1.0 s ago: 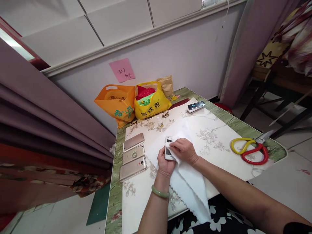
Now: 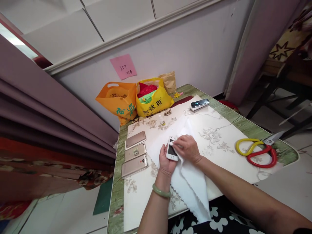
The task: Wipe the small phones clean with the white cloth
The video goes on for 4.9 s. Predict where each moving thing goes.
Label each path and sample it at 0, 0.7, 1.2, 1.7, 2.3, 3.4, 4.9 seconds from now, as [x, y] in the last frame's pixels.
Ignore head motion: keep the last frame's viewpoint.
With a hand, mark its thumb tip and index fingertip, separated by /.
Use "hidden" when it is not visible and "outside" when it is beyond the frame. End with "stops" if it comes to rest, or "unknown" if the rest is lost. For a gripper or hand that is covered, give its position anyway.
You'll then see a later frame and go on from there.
left hand: [165, 144]/[170, 142] [163, 143]/[171, 141] [157, 145]/[169, 140] stops
right hand: [173, 146]/[173, 146] [175, 143]/[175, 143] [171, 154]/[170, 153] [173, 146]/[174, 147] [172, 158]/[170, 157] [175, 149]/[174, 149] [177, 145]/[175, 145]

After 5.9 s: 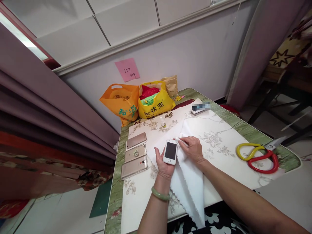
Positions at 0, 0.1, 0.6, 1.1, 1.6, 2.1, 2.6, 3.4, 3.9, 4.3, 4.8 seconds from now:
small white smartphone: [171, 151] [170, 152] [174, 152] [172, 153] [175, 153] [177, 152] [170, 150] [174, 152] [176, 152] [171, 150] [168, 150]
white cloth: [188, 174] [188, 174] [187, 172] [189, 171] [188, 173] [190, 171] [192, 171] [188, 169] [190, 167] [188, 169] [187, 172]
left hand: [157, 147]/[169, 141] [156, 147]/[169, 141] [169, 147]/[173, 143] [170, 147]/[175, 144] [174, 147]/[175, 144] [172, 147]/[174, 144] [166, 146]/[168, 141] [173, 150]/[174, 142] [176, 151]/[177, 145] [164, 146]/[169, 143] [160, 147]/[168, 145]
right hand: [179, 141]/[180, 141] [181, 140]/[181, 140] [182, 139]/[182, 138] [185, 138]/[184, 138] [177, 152]/[174, 149] [183, 139]/[183, 138] [193, 140]/[192, 137] [175, 137]/[175, 137] [179, 140]/[180, 142] [180, 143]/[179, 141] [172, 165]/[169, 164]

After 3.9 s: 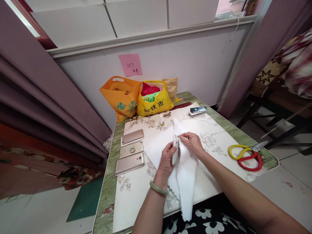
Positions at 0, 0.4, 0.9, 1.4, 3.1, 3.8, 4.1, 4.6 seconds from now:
small white smartphone: [175, 150] [170, 148] [167, 148] [168, 149] hidden [200, 115] [203, 118] [203, 118]
white cloth: [184, 166] [183, 168] [183, 170] [186, 163] [176, 148] stops
left hand: [176, 148]/[177, 143] [163, 143]/[169, 141] [160, 144]/[167, 142] [161, 143]/[169, 141] [175, 146]/[173, 148] [175, 145]/[174, 148] [176, 143]/[175, 147] [175, 146]/[174, 149]
right hand: [179, 138]/[179, 141] [180, 141]/[179, 139] [172, 161]/[169, 160] [196, 140]/[196, 139] unknown

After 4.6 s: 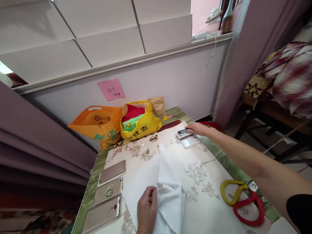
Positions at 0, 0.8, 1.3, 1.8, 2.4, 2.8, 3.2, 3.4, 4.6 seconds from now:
white cloth: [162, 190] [162, 190] [162, 190] [162, 190] [160, 213] [162, 213] [161, 212] [161, 213] [160, 216]
gold keypad phone: [102, 214] [102, 214] [102, 214] [102, 214] [109, 218] [113, 216] [109, 211] [118, 210] [147, 185]
left hand: [157, 191]/[157, 193] [157, 191]/[158, 194] [156, 191]/[158, 194] [157, 198]/[160, 198] [109, 228]/[109, 207] outside/[111, 206] [107, 233]/[105, 211] [110, 213]/[122, 203] [138, 198]/[144, 191]
right hand: [188, 131]/[185, 129] [184, 128]/[181, 129] [186, 137]/[182, 132] [173, 163]/[172, 149] [170, 210]/[170, 207] [171, 209]/[170, 205] [170, 210]/[169, 207] [171, 200]/[170, 197] outside/[133, 214]

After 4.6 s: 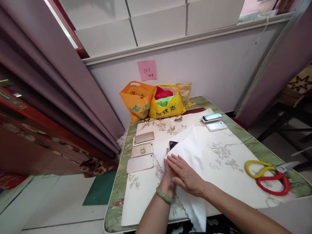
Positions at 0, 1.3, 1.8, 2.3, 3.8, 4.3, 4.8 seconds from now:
white cloth: [188, 166] [190, 167] [190, 172] [190, 174] [199, 171] [201, 171] [191, 170]
gold keypad phone: [173, 148] [173, 151] [175, 159] [175, 162] [180, 156] [179, 154] [176, 148]
left hand: [168, 153]/[172, 150] [169, 150]/[175, 152] [171, 149]/[177, 145] [171, 151]/[177, 148] [175, 151]/[178, 149] [174, 148]/[179, 144] [170, 148]/[179, 149]
right hand: [174, 175]/[169, 158] [177, 166]/[170, 157] [173, 152]/[172, 139] [174, 159]/[170, 146] [220, 139]/[215, 136] [229, 147]/[221, 142] [181, 166]/[175, 160]

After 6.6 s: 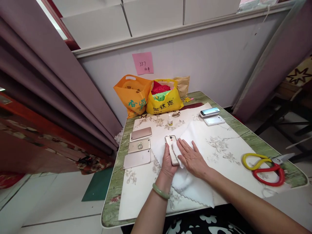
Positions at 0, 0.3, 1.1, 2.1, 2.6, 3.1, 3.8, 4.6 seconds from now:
gold keypad phone: [172, 150] [171, 146] [174, 149] [172, 144] [175, 156] [174, 152] [174, 145] [177, 131]
right hand: [179, 156]/[176, 143] [178, 172]/[169, 158] [175, 153]/[176, 139] [177, 148]/[172, 143] [168, 142]/[167, 131] [171, 167]/[164, 153] [174, 133]/[172, 132] [188, 134]/[185, 139]

